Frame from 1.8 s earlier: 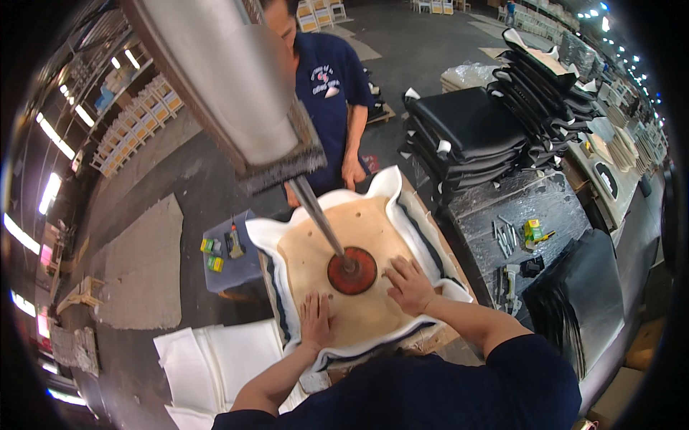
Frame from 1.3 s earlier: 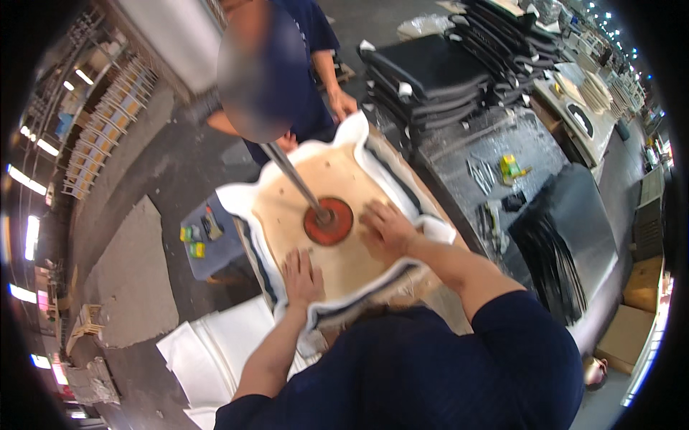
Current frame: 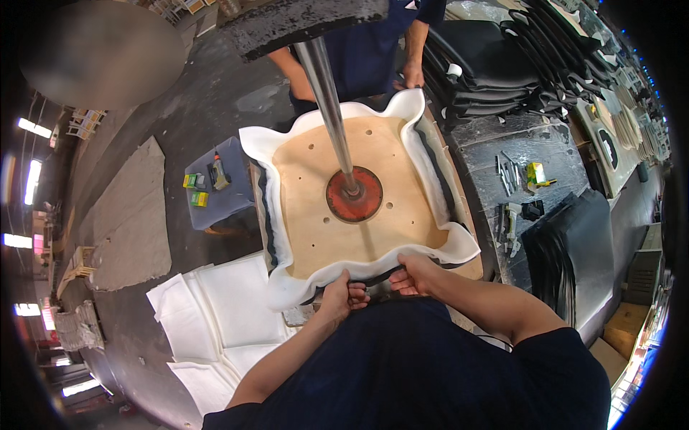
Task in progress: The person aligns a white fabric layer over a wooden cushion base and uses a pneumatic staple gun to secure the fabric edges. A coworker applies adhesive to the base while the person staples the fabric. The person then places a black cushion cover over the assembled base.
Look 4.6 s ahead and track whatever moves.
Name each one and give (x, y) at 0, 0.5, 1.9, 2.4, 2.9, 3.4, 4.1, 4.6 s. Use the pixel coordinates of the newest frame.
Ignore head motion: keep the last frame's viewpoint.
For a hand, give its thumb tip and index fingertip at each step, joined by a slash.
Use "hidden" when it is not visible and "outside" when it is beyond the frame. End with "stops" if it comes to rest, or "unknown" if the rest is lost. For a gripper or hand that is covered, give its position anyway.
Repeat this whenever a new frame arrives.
grey pneumatic staple gun: (508, 226) (508, 226) (508, 226) (508, 226) (503, 224) (512, 224) (509, 273) (504, 269)
wooden seat base with white padding and black cover: (353, 199) (355, 198) (353, 195) (370, 198) (365, 191) (367, 191) (361, 196) (361, 196)
left hand: (345, 268)/(361, 286) (344, 272)/(357, 296) (307, 275)/(322, 291) (420, 282)/(420, 262) (401, 266)/(402, 255) (407, 259)/(407, 252) (495, 271)/(501, 276) (508, 278)/(512, 270)
right hand: (398, 255)/(392, 272) (405, 260)/(405, 279) (423, 246)/(419, 265) (505, 249)/(491, 256) (503, 223)/(509, 222) (509, 217)/(516, 216) (532, 260)/(508, 258) (525, 241)/(506, 251)

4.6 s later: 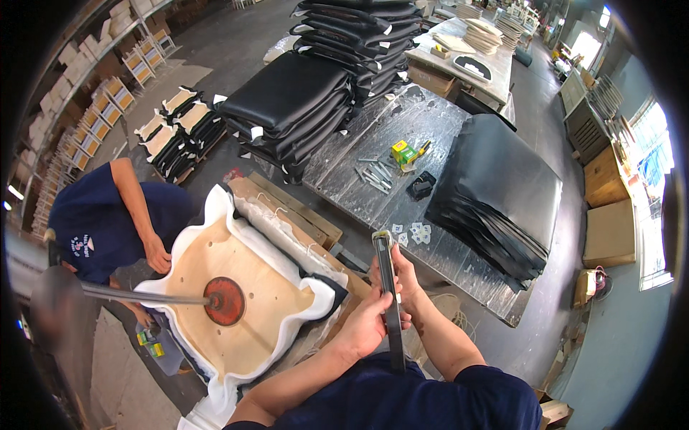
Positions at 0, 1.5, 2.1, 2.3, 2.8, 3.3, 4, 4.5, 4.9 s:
grey pneumatic staple gun: (388, 284) (379, 253) (404, 296) (403, 302) (403, 296) (392, 267) (402, 244) (381, 279) (381, 283)
left hand: (388, 295)/(395, 280) (387, 265)/(381, 252) (415, 311)/(408, 281) (415, 318)/(407, 286) (404, 302)/(412, 294) (404, 319)/(389, 298) (414, 326)/(382, 292) (392, 296)/(374, 280) (378, 289)/(369, 281)
right hand: (397, 241)/(381, 266) (393, 249)/(398, 253) (412, 297)/(423, 301) (413, 293)/(422, 300) (408, 258)/(394, 280) (407, 222)/(391, 243) (425, 209)/(401, 224) (398, 251)/(377, 264) (393, 268)/(380, 263)

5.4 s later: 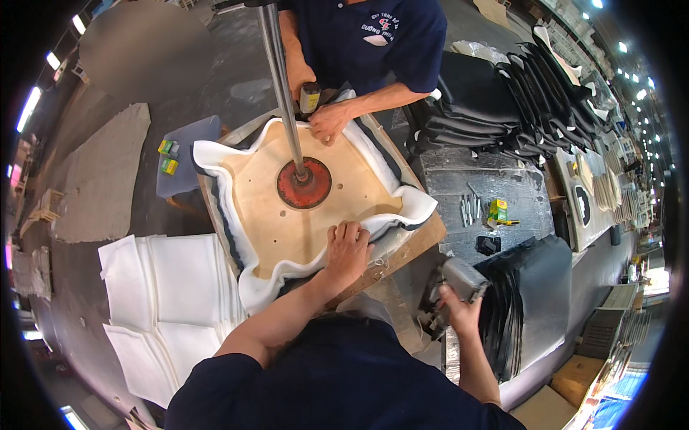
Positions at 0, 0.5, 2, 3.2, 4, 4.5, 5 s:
grey pneumatic staple gun: (452, 290) (418, 262) (396, 219) (398, 214) (343, 261) (352, 264) (404, 235)
left hand: (372, 249)/(367, 237) (379, 242)/(371, 238) (374, 220)/(367, 219) (319, 267)/(313, 268) (320, 257)/(314, 256) (316, 254)/(312, 246) (374, 228)/(363, 222)
right hand: (441, 289)/(448, 275) (404, 265)/(409, 257) (383, 220)/(390, 222) (381, 221)/(394, 217) (329, 266)/(338, 267) (337, 268)/(342, 261) (392, 234)/(396, 235)

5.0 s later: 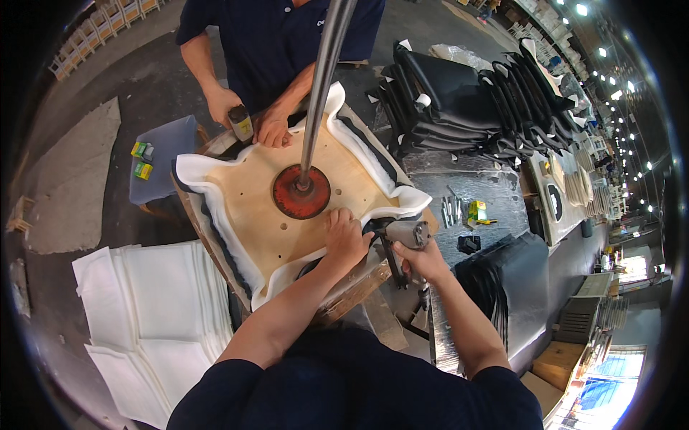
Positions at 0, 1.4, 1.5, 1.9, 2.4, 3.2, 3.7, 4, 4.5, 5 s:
grey pneumatic staple gun: (404, 243) (390, 229) (389, 229) (389, 233) (387, 237) (385, 245) (378, 241) (377, 245) (377, 244) (370, 246)
left hand: (371, 236)/(360, 231) (364, 237)/(357, 237) (364, 239)/(356, 238) (360, 240)/(354, 240) (357, 245)/(349, 243) (354, 251)/(345, 248) (351, 251)/(343, 247) (348, 253)/(342, 248) stops
right hand: (393, 243)/(395, 243) (375, 238)/(387, 239) (374, 235)/(385, 235) (373, 242)/(381, 241) (373, 244)/(381, 241) (370, 253)/(380, 252) (361, 249)/(372, 250) (363, 255)/(375, 256) (359, 252)/(371, 255) (354, 255)/(367, 257)

